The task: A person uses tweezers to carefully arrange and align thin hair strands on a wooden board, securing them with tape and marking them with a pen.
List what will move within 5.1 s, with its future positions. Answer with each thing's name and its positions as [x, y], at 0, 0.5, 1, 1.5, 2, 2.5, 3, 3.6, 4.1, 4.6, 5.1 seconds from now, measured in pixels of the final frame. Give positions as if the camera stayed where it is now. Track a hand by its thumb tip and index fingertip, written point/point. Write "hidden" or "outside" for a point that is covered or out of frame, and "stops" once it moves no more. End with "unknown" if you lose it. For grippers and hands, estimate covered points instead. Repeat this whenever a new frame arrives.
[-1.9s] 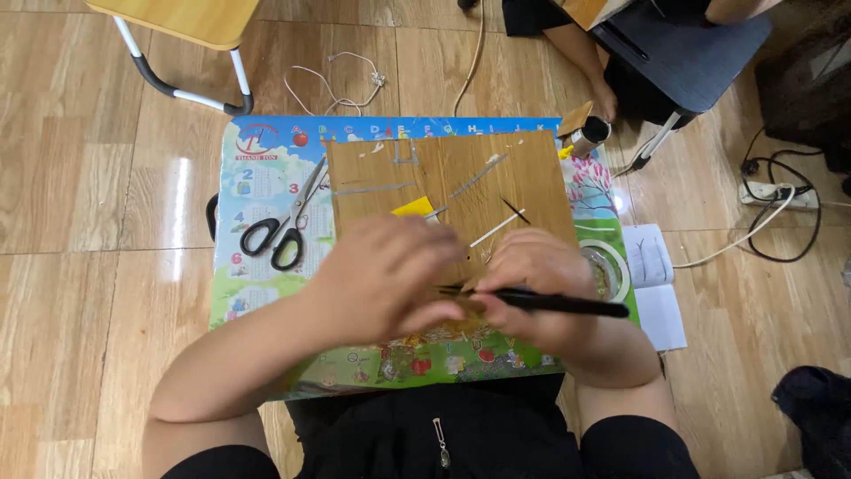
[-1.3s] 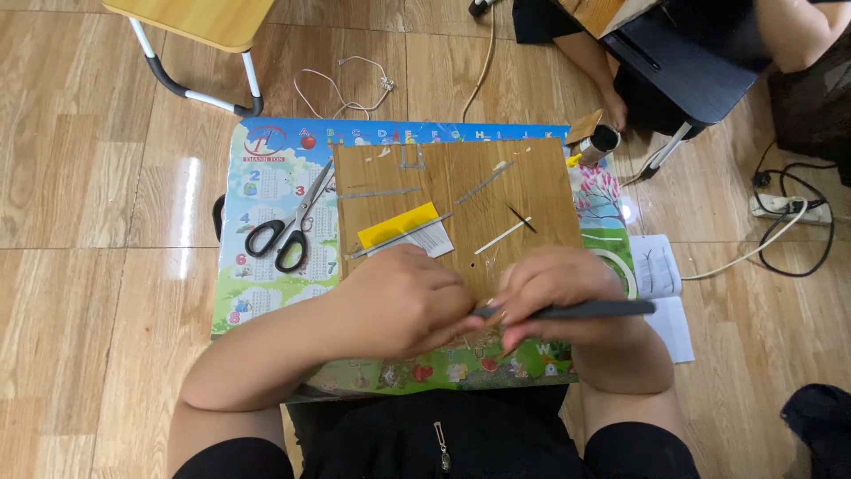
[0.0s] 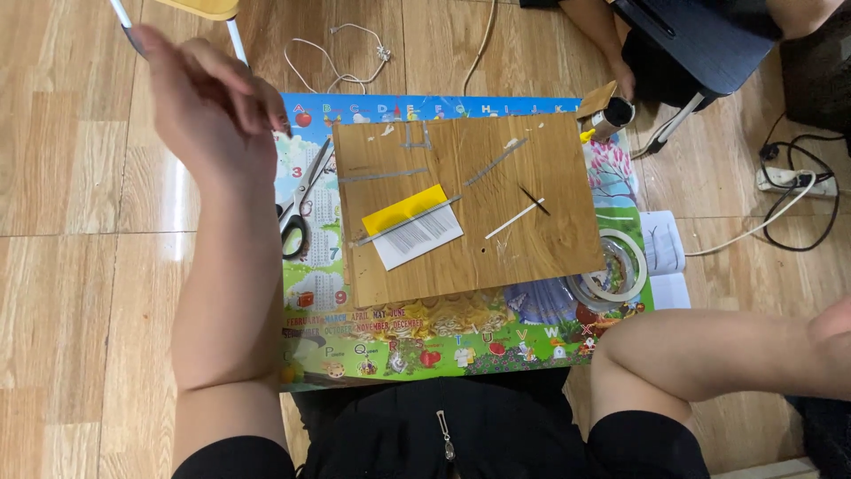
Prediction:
black tweezers: hidden hidden [801, 240] [553, 184] [526, 187] [544, 187] [502, 214] [495, 216] stops
left hand: [147, 38]/[247, 88] [404, 125]/[412, 89] [424, 138]/[419, 105] stops

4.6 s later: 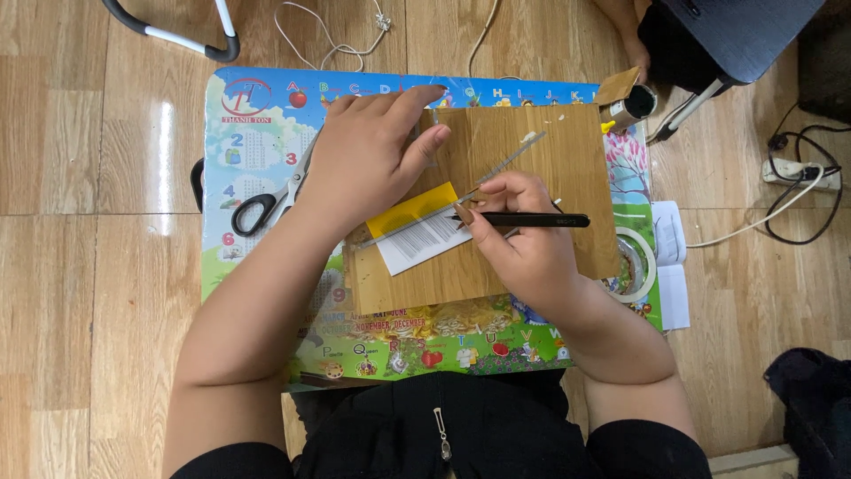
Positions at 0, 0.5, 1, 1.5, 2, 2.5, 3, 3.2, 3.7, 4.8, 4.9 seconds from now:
black tweezers: [520, 220] [519, 219] [518, 218] [516, 218] [518, 219] [516, 219] [515, 219] [515, 219] [519, 220] [555, 183] [557, 182]
left hand: [442, 129]/[437, 93] [443, 130]/[436, 95] [449, 143]/[443, 96] [438, 199]/[462, 117] [443, 202]/[464, 115] [438, 200]/[464, 113] [442, 210]/[465, 115] [442, 211]/[466, 116] [442, 211]/[466, 114] [423, 148]/[449, 93] [422, 147]/[448, 92]
right hand: [473, 217]/[488, 192] [474, 217]/[487, 192] [473, 217]/[486, 192] [470, 217]/[484, 192] [473, 217]/[484, 193] [473, 217]/[485, 191] [473, 217]/[485, 191] [473, 218]/[484, 192] [473, 219]/[486, 190] [512, 184]/[527, 151] [511, 182]/[528, 151]

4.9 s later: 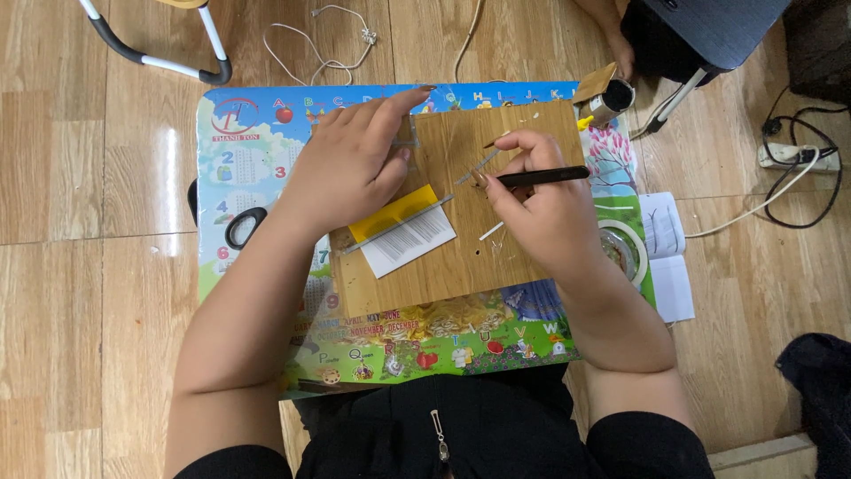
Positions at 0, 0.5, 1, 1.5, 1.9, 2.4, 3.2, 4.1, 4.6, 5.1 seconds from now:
black tweezers: [532, 177] [517, 213] [501, 223] [498, 224] [495, 224] [492, 225] [493, 225] [492, 225] [489, 226] [485, 227]
left hand: [399, 152]/[420, 98] [398, 150]/[419, 92] [396, 152]/[418, 93] [396, 152]/[419, 91] [395, 152]/[419, 91] [410, 181]/[431, 99] [410, 189]/[435, 102] [426, 212]/[440, 111] [416, 197]/[438, 110] [418, 197]/[437, 110]
right hand: [488, 180]/[501, 149] [462, 209]/[480, 183] [455, 217]/[465, 194] [452, 218]/[463, 195] [453, 217]/[462, 196] [452, 220]/[459, 197] [450, 220]/[459, 197] [450, 219]/[459, 198] [444, 219]/[453, 200] [439, 220]/[443, 205]

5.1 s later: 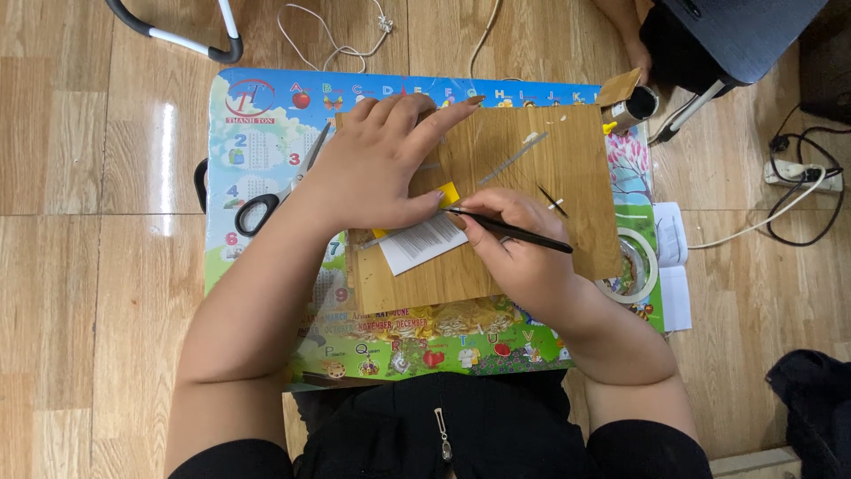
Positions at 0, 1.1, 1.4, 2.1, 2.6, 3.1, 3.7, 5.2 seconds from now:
black tweezers: [509, 230] [564, 189] [563, 189] [582, 203] [531, 207] [531, 197] [530, 195] [518, 209]
left hand: [442, 195]/[469, 106] [443, 198]/[472, 104] [443, 199]/[471, 105] [428, 186]/[471, 99] [424, 178]/[467, 95] [425, 176]/[468, 95] [428, 178]/[468, 95] [428, 184]/[468, 100]
right hand: [463, 220]/[468, 204] [515, 184]/[525, 151] [517, 183]/[526, 149] [510, 193]/[543, 167] [480, 205]/[505, 171] [478, 200]/[503, 165] [477, 199]/[503, 164] [466, 209]/[472, 186]

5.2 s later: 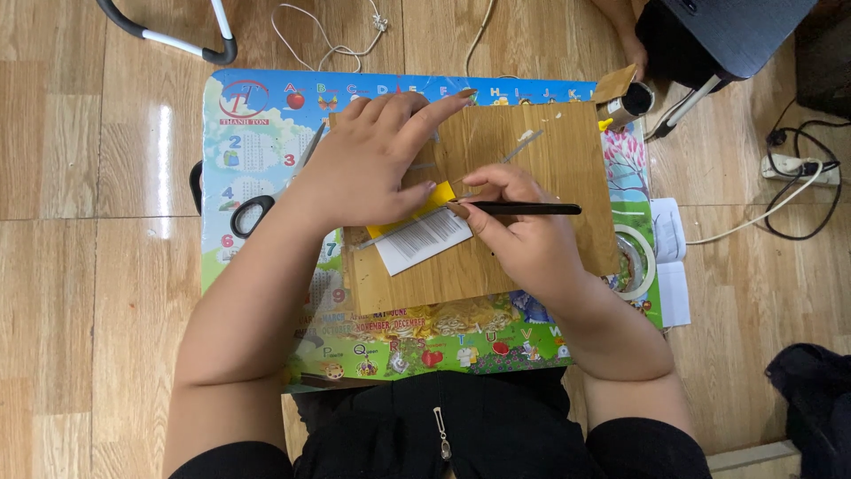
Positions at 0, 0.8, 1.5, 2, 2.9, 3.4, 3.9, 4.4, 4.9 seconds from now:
black tweezers: [515, 208] [512, 209] [553, 204] [569, 179] [536, 189] [528, 181] stops
left hand: [424, 184]/[462, 99] [427, 184]/[461, 98] [432, 196]/[466, 101] [435, 187]/[465, 100] [434, 170]/[462, 94] [434, 171]/[460, 95] [436, 171]/[461, 95] [437, 186]/[465, 99] [453, 206]/[468, 101]
right hand: [462, 208]/[468, 185] [459, 211]/[465, 189] [499, 198]/[509, 170] [525, 176]/[536, 141] [485, 196]/[508, 170] [479, 195]/[502, 172] [476, 194]/[503, 168] stops

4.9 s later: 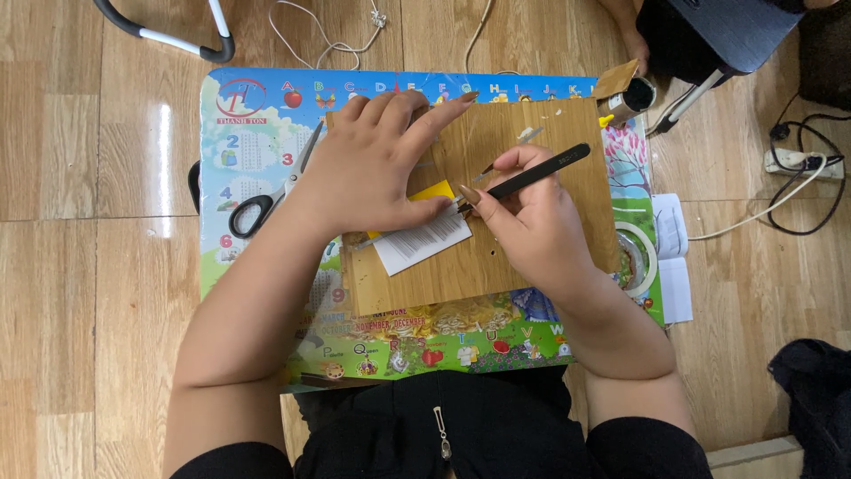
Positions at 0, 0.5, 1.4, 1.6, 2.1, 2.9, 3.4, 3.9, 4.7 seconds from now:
black tweezers: [525, 177] [520, 195] [515, 199] [514, 199] [513, 201] [589, 173] [570, 167] [578, 162] [556, 166]
left hand: [451, 205]/[466, 99] [433, 190]/[462, 98] [426, 186]/[463, 98] [427, 187]/[463, 97] [428, 187]/[462, 99] [436, 194]/[461, 100] stops
right hand: [470, 194]/[500, 169] [465, 201]/[474, 193] [460, 205]/[465, 195] [460, 206]/[466, 192] [456, 206]/[462, 198] [529, 172]/[541, 157] [527, 172]/[531, 153] [533, 169]/[544, 151] [506, 173]/[529, 150]

